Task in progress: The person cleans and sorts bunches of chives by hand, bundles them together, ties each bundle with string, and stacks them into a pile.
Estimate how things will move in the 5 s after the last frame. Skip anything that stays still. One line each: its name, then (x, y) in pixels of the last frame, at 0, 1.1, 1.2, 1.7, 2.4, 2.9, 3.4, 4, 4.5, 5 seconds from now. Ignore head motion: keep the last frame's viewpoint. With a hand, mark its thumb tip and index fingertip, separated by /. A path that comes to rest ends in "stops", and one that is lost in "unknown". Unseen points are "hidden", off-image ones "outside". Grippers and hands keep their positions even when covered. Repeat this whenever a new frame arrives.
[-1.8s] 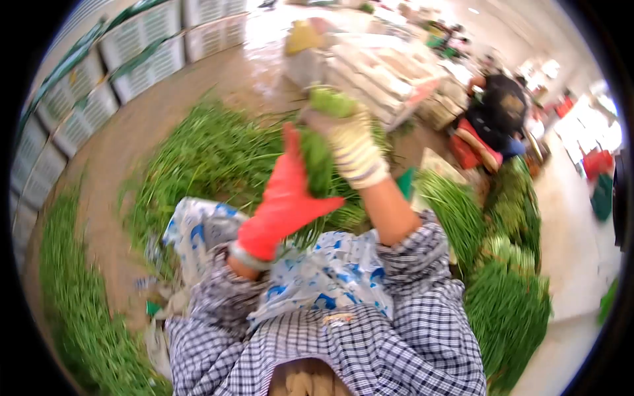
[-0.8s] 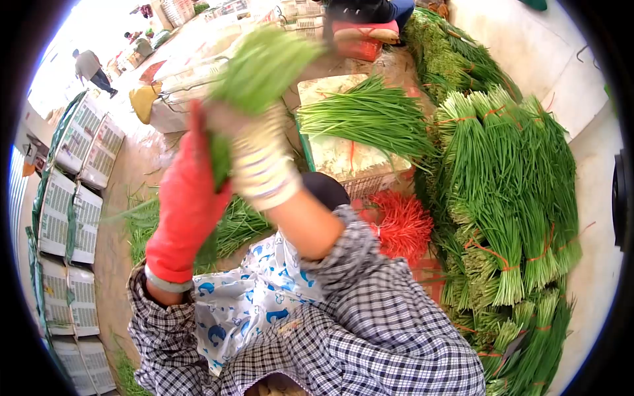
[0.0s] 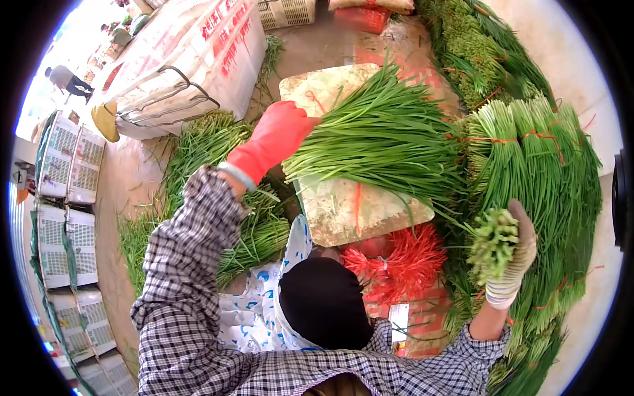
handful of green chives: (490, 247) (371, 159) hidden hidden hidden hidden hidden hidden hidden hidden
large bundle of chives: (374, 139) (373, 134) (387, 135) (398, 131) (379, 132) (378, 137) (376, 143) stops
small bunch of chives: hidden hidden hidden hidden hidden hidden hidden (319, 203) (325, 204) (349, 206)
left hand: (312, 138)/(312, 128) (334, 159)/(335, 122) (334, 166)/(339, 123) (332, 175)/(329, 110) (330, 174)/(327, 110) (330, 172)/(326, 112) (339, 163)/(327, 112) (330, 179)/(331, 112) stops
right hand: (501, 230)/(515, 203) (353, 146)/(347, 122) (349, 139)/(338, 114) (354, 157)/(347, 127) (428, 133)/(434, 130) (363, 253)/(360, 225) (325, 174)/(327, 170) (331, 188)/(332, 182) (326, 183)/(326, 179) (330, 201)/(328, 195)

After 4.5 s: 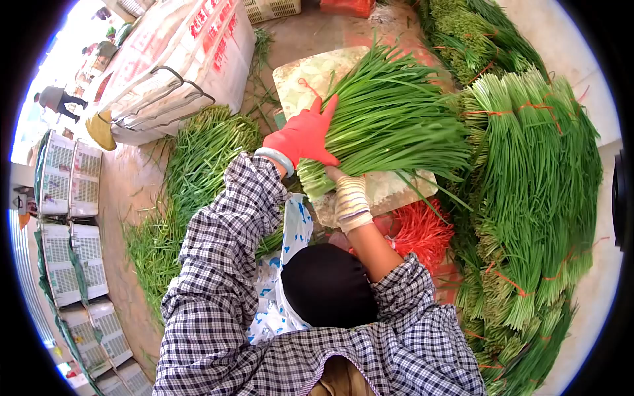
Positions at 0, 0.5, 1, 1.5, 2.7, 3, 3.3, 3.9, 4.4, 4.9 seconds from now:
large bundle of chives: (381, 124) (380, 122) (381, 132) (374, 140) (364, 118) (371, 117) (362, 106) (370, 116) stops
red tying string: (306, 85) (306, 85) (306, 85) (306, 85) (365, 187) (353, 131) (351, 127) (363, 141) stops
small bunch of chives: (332, 180) (355, 182) (387, 177) (434, 289) (404, 281) (404, 281) hidden hidden hidden hidden
left hand: (331, 161)/(332, 94) (334, 162)/(331, 94) (330, 161)/(336, 99) (322, 150)/(336, 100) (327, 150)/(317, 93) (327, 150)/(323, 104) (321, 139)/(318, 103) (325, 93)/(325, 100) (321, 88)/(324, 93) (325, 91)/(318, 84)
right hand: (330, 162)/(328, 159) (335, 181)/(332, 175) (354, 189)/(350, 184) (421, 310)/(425, 306) (376, 217)/(372, 208) (332, 98)/(332, 96) (317, 94)/(324, 94) (328, 97)/(336, 100) stops

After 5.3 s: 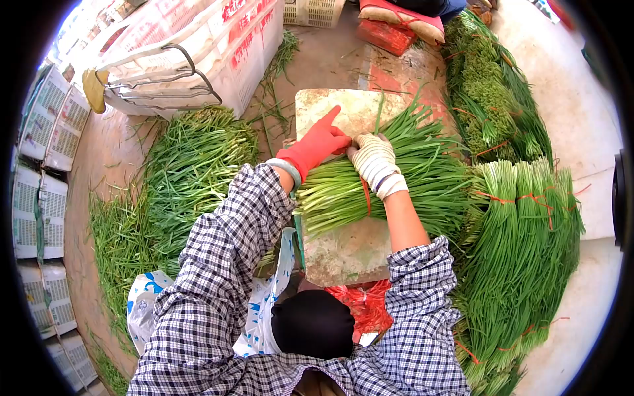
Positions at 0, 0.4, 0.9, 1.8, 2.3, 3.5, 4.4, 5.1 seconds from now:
large bundle of chives: (388, 178) (401, 184) (421, 205) (506, 131) (408, 130) (410, 238) (419, 238) (536, 372)
red tying string: (366, 193) (366, 192) (365, 201) (361, 229) hidden hidden hidden (538, 374)
left hand: (350, 139)/(339, 110) (361, 141)/(371, 103) (365, 208)/(362, 171) (360, 203)/(370, 148) (331, 186)/(339, 173) (346, 229)/(359, 198) (348, 242)/(394, 188) (172, 302)/(46, 230)
right hand: (350, 149)/(354, 144) (355, 154)/(356, 152) (359, 210)/(362, 208) (372, 224)/(401, 183) (344, 219)/(351, 199) (351, 226)/(344, 226) (369, 249)/(354, 225) (547, 390)/(556, 363)

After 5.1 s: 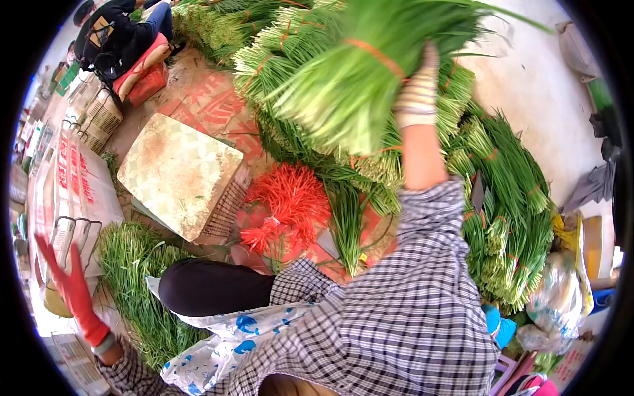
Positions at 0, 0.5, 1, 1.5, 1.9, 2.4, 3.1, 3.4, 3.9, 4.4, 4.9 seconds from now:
large bundle of chives: (381, 59) (472, 81) (379, 102) (351, 112) stops
red tying string: (376, 56) (470, 84) (424, 98) (415, 141) (415, 141) (415, 141) hidden hidden hidden hidden hidden
red tying string: hidden hidden hidden hidden hidden hidden (195, 171) (158, 189) stops
handful of green chives: hidden hidden hidden hidden hidden hidden (186, 311) (186, 311) (186, 311) (185, 308) (155, 321)
left hand: (68, 245)/(38, 233) (84, 342)/(75, 330) (98, 331)/(89, 320) (145, 372)/(131, 377) outside (169, 395)/outside (144, 364)/(123, 358) (196, 295)/(173, 278) (198, 299)/(185, 284) (195, 303)/(176, 283) (170, 321)/(144, 310)
right hand: (430, 41)/(405, 32) (500, 76)/(487, 73) (389, 128)/(407, 103) (315, 208)/(315, 205) (305, 210)/(309, 207) (304, 204)/(307, 204) (164, 158)/(165, 158) (149, 184)/(132, 166) (134, 239)/(110, 238) (130, 272)/(117, 273) (196, 298)/(185, 282)

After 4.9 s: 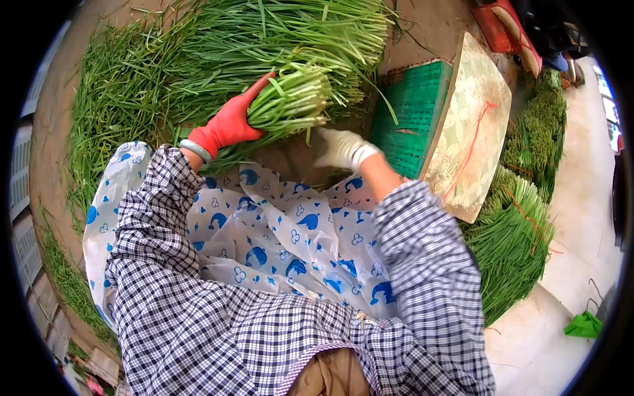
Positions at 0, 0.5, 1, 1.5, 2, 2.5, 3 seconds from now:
handful of green chives: (272, 111) (245, 123) (130, 324) (231, 235) (248, 240) (272, 318) (223, 301)
left hand: (267, 128)/(273, 70) (223, 160)/(254, 91) unknown
right hand: (315, 163)/(321, 128) (205, 155)/(236, 103) unknown

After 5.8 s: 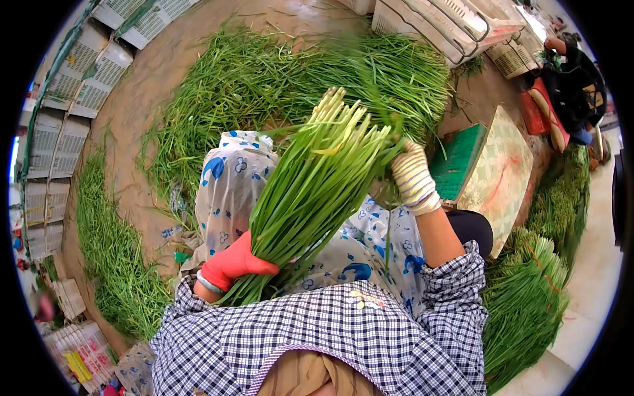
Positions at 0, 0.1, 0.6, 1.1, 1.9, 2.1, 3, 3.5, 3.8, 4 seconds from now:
handful of green chives: (302, 198) (306, 198) (303, 209) (314, 219) (320, 227) (321, 228) (323, 224) (289, 200) (292, 204) (298, 196)
left hand: (279, 273)/(293, 230) (279, 273)/(292, 228) (282, 271)/(290, 233) (283, 267)/(284, 220) (284, 272)/(287, 226) (284, 273)/(289, 228) (286, 268)/(285, 227) (271, 271)/(278, 231) (282, 269)/(282, 228) (284, 267)/(283, 226)
right hand: (389, 145)/(383, 135) (427, 124)/(422, 115) (385, 138)/(378, 125) (374, 141)/(371, 136) (341, 146)/(362, 134) (353, 79)/(363, 68) (366, 155)/(369, 152) (388, 56)/(384, 38) (303, 153)/(306, 133) (278, 94)/(285, 85)

